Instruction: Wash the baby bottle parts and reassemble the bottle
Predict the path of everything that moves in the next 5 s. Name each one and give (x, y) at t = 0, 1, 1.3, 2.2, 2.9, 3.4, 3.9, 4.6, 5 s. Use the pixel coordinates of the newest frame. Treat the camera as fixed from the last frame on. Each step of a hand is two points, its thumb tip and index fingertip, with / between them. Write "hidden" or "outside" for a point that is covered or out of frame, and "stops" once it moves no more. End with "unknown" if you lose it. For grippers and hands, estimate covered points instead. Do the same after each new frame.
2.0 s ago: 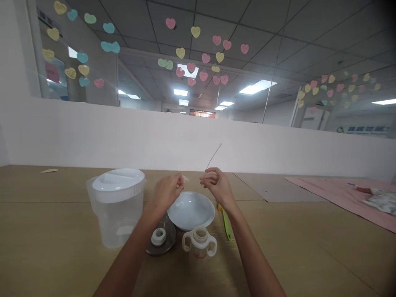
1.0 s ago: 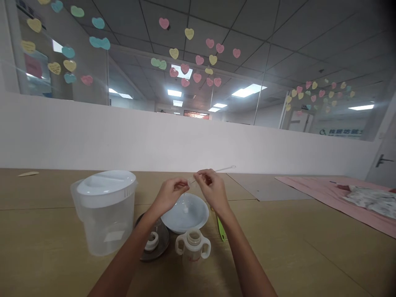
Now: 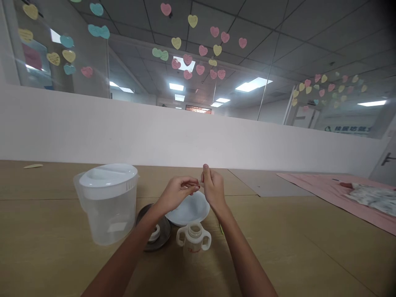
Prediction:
thin wire straw brush: (200, 182) (228, 170) (203, 193) hidden (180, 209) (180, 209) (180, 209) hidden hidden
clear bottle straw with disc: (197, 186) (183, 190) (189, 180) (184, 191) (180, 209) (192, 193) (190, 220) (195, 229) (195, 229)
white screw collar ring: (155, 233) (155, 233) (155, 233) (155, 233) (152, 235) (150, 223) (167, 207) (180, 193) (184, 190)
left hand: (200, 189)/(202, 186) (185, 190)/(187, 187) (188, 182)/(191, 181) (182, 195)/(178, 196) (153, 232)/(157, 223) (151, 219)/(154, 217) (169, 197)/(165, 205) (184, 177)/(182, 182) (186, 177)/(190, 180)
right hand: (207, 166)/(203, 183) (243, 168)/(249, 180) (219, 182)/(223, 191) (186, 192)/(182, 190) (187, 209)/(184, 211) (190, 188)/(186, 189) (195, 219)/(192, 216) (172, 198)/(172, 180) (179, 188)/(177, 177)

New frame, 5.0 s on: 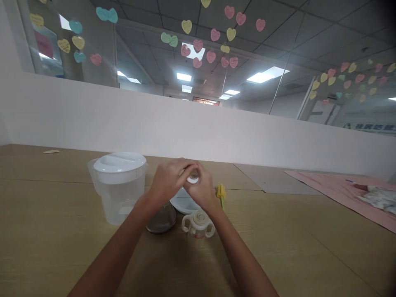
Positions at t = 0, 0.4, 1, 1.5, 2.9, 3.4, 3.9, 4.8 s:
white screw collar ring: (192, 178) (201, 183) (211, 189) (216, 195) (202, 209) (201, 211) stops
clear silicone nipple: (194, 173) (201, 175) (211, 177) (217, 187) (202, 202) (202, 202) (202, 204) hidden
left hand: (193, 167)/(197, 170) (200, 177)/(200, 179) (202, 233)/(200, 222) (200, 225)/(203, 219) (201, 222)/(197, 215) (195, 235)/(201, 219) stops
right hand: (185, 178)/(184, 166) (194, 181)/(193, 182) (203, 179)/(213, 181) (215, 191)/(215, 190) (209, 207)/(204, 206) (206, 207)/(200, 208) (208, 203)/(196, 211) (205, 207)/(200, 209)

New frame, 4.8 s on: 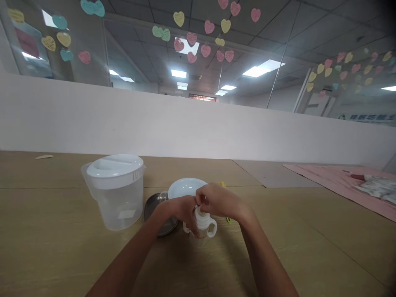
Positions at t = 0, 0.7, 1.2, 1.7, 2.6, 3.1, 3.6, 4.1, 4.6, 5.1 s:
clear dome bottle cap: (163, 197) (163, 197) (163, 197) (163, 197) (170, 183) (201, 204) (199, 207) stops
left hand: (198, 239)/(203, 220) (199, 239)/(204, 221) (200, 238)/(203, 219) (200, 239)/(204, 216) (167, 191)/(172, 187) (202, 212)/(207, 198) (198, 219)/(199, 205) (194, 223)/(200, 192) (195, 228)/(200, 210) (193, 228)/(198, 212)
right hand: (207, 208)/(203, 211) (201, 209)/(200, 203) (200, 211)/(197, 199) (199, 214)/(198, 203) (200, 213)/(198, 198) (208, 217)/(209, 207) (207, 225)/(205, 211) (208, 223)/(203, 206) (209, 211)/(199, 203) (211, 202)/(213, 205)

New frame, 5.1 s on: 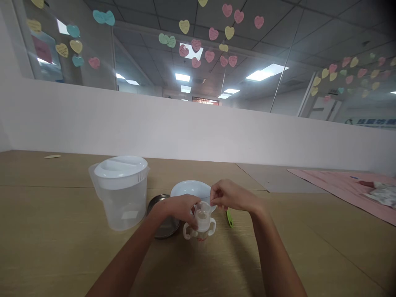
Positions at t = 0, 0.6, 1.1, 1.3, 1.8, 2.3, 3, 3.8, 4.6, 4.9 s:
white screw collar ring: (203, 220) (203, 220) (203, 220) (203, 220) (201, 221) (188, 216) (190, 215) hidden (195, 218) (194, 217)
clear silicone nipple: (204, 212) hidden hidden hidden hidden (189, 208) (190, 208) hidden hidden (195, 209)
clear dome bottle cap: (204, 211) (202, 212) (202, 210) (202, 209) (204, 206) (210, 193) hidden hidden hidden hidden
baby bottle with two handles: (200, 230) (200, 231) (199, 230) (200, 231) (199, 231) (187, 227) (188, 226) (192, 231) stops
left hand: (195, 230)/(201, 214) (194, 236)/(205, 212) (195, 239)/(203, 223) (196, 238)/(205, 221) (194, 238)/(200, 219) (184, 234)/(190, 216) (184, 233)/(191, 214) (184, 234)/(190, 222) stops
right hand: (213, 205)/(216, 207) (200, 215)/(204, 210) (198, 222)/(199, 208) (198, 218)/(199, 207) (200, 219)/(199, 208) (215, 202)/(210, 188) (197, 198)/(196, 209) (188, 219)/(196, 213) (195, 220)/(189, 212) (197, 206)/(193, 213)

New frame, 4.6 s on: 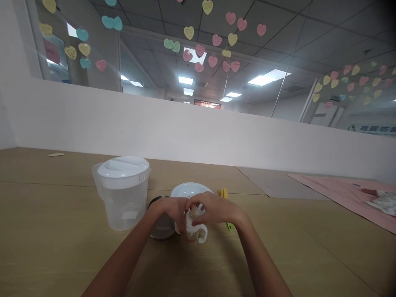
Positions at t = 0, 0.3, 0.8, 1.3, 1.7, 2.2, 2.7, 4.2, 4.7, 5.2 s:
clear bottle straw with disc: hidden hidden (196, 196) (198, 185) hidden hidden hidden (204, 198) stops
white screw collar ring: (194, 219) (193, 219) (203, 186) (226, 167) (209, 178) (199, 177) (205, 180) (187, 201) stops
clear silicone nipple: hidden (194, 211) (208, 180) (231, 166) (214, 174) (203, 175) (216, 175) (197, 205) stops
clear pitcher with white lid: (124, 193) (124, 193) (124, 193) (124, 193) (124, 193) (124, 193) (124, 193) hidden (146, 176) (153, 169)
left hand: (183, 236)/(189, 223) (183, 238)/(190, 223) (198, 221)/(203, 198) (195, 191)/(193, 193) (199, 198)/(196, 185) (204, 184)/(206, 171) (209, 192)/(211, 176) unknown
right hand: (194, 221)/(189, 213) (197, 208)/(192, 214) (214, 179)/(209, 177) (236, 163)/(233, 160) (217, 170)/(214, 168) (198, 180)/(201, 166) (214, 171)/(207, 172) (245, 211)/(241, 206) (241, 210)/(235, 208) (240, 210)/(235, 208)

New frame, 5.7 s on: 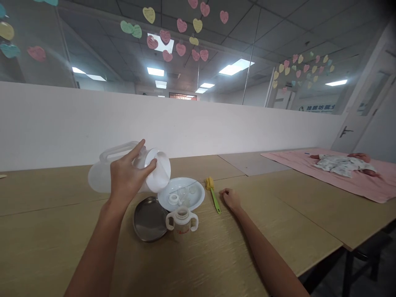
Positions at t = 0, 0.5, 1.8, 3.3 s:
clear pitcher with white lid: (130, 172) (125, 171) (140, 186) (144, 181)
left hand: (154, 160)/(144, 142) (148, 159)/(135, 140) (151, 163)/(143, 146) (168, 171)/(162, 148)

